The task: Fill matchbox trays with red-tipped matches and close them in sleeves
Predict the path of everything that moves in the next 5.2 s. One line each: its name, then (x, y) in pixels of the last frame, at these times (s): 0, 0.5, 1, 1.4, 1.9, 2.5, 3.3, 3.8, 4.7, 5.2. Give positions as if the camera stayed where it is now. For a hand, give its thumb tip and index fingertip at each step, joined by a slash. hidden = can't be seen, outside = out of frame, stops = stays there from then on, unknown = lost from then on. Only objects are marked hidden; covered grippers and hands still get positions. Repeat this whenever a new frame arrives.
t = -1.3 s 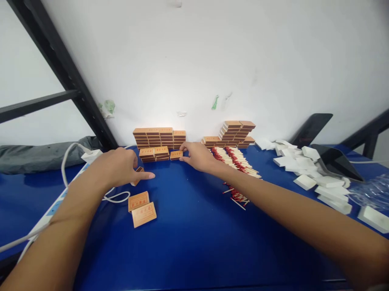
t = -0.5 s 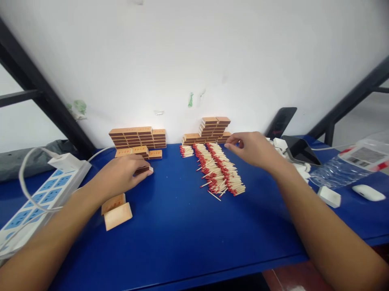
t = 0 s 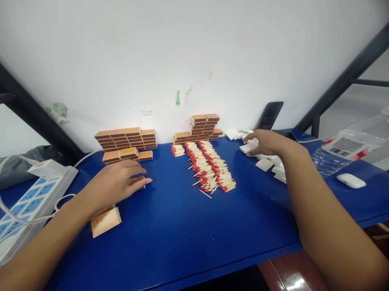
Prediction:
orange matchbox sleeve: (137, 177) (136, 181) (141, 185) hidden hidden hidden hidden hidden hidden hidden
white matchbox tray: (249, 146) (249, 147) (166, 185) (166, 186) (165, 185) (165, 184) stops
small bunch of red-tipped matches: hidden hidden hidden hidden (179, 159) (171, 171) (164, 187) stops
left hand: (151, 180)/(147, 176) (152, 180)/(149, 176) (162, 191)/(161, 172) (165, 195)/(163, 184) (164, 194)/(162, 184) (163, 192)/(161, 183) stops
right hand: (248, 153)/(244, 143) (246, 150)/(244, 144) (168, 191)/(167, 181) (181, 155)/(178, 151) (180, 158)/(181, 158) (172, 172)/(176, 175) (170, 180)/(167, 182) (181, 169)/(182, 171) (178, 165)/(178, 166) (177, 166)/(179, 169)

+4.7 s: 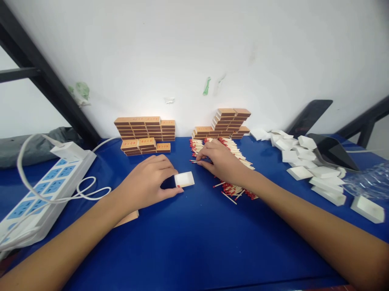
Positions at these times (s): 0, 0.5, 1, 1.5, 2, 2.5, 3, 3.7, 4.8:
small bunch of red-tipped matches: (196, 162) (194, 163) (184, 180) (184, 184) hidden hidden hidden hidden hidden
small bunch of red-tipped matches: hidden hidden hidden hidden hidden hidden (195, 163) (196, 167) (185, 182)
right hand: (199, 160)/(198, 162) (199, 161)/(200, 165) (188, 177)/(189, 179) (187, 179)/(189, 181) (193, 164)/(196, 166) (202, 157)/(205, 160) (199, 162)/(203, 165) (204, 167)/(205, 171) (193, 173)/(193, 177)

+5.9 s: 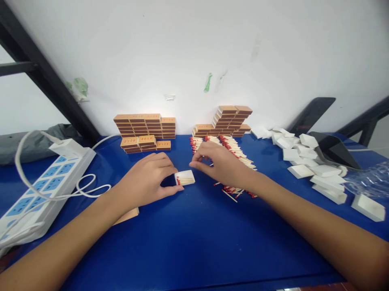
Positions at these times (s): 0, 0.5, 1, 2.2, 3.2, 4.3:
right hand: (192, 164)/(195, 166) (199, 156)/(198, 158) (201, 156)/(199, 161) (200, 163)/(202, 164) (198, 163)/(202, 169) (199, 157)/(200, 161)

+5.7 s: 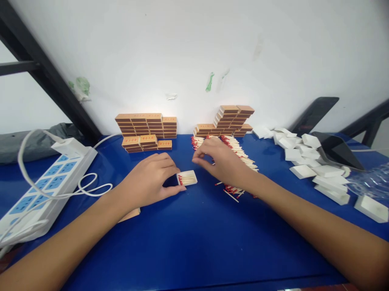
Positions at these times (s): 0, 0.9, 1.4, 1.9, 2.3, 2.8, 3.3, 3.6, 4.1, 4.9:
small bunch of red-tipped matches: hidden hidden hidden (200, 155) (200, 155) (186, 176) hidden hidden hidden hidden
red-tipped match: hidden hidden hidden hidden hidden hidden (200, 157) (190, 168) hidden hidden
right hand: (193, 163)/(194, 166) (195, 161)/(196, 166) (201, 152)/(199, 152) (202, 153)/(203, 156) (202, 155)/(204, 157) (189, 174)/(189, 175) (204, 154)/(205, 157) (193, 166)/(195, 170) (203, 150)/(200, 150) (202, 153)/(203, 156)

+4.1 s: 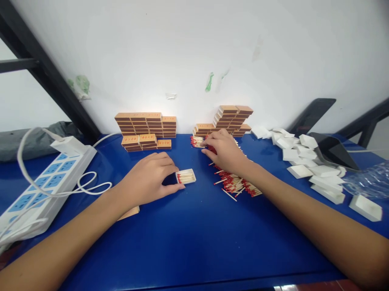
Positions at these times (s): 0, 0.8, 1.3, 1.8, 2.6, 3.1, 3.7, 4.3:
right hand: (203, 149)/(200, 149) (201, 153)/(203, 155) (199, 159)/(199, 161) (200, 158)/(201, 160) (196, 156)/(196, 159) (202, 149)/(204, 152) (197, 151)/(199, 154) (196, 147)/(195, 150)

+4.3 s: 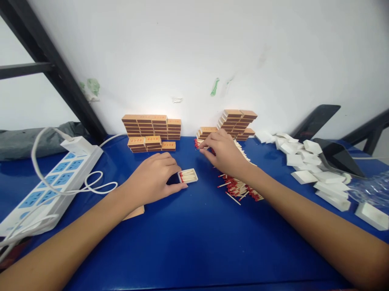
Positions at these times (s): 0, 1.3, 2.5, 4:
small bunch of red-tipped matches: (201, 147) (188, 171) hidden hidden
right hand: (201, 150)/(200, 153) (189, 166)/(190, 171) (206, 149)/(205, 151) (189, 175)/(189, 180)

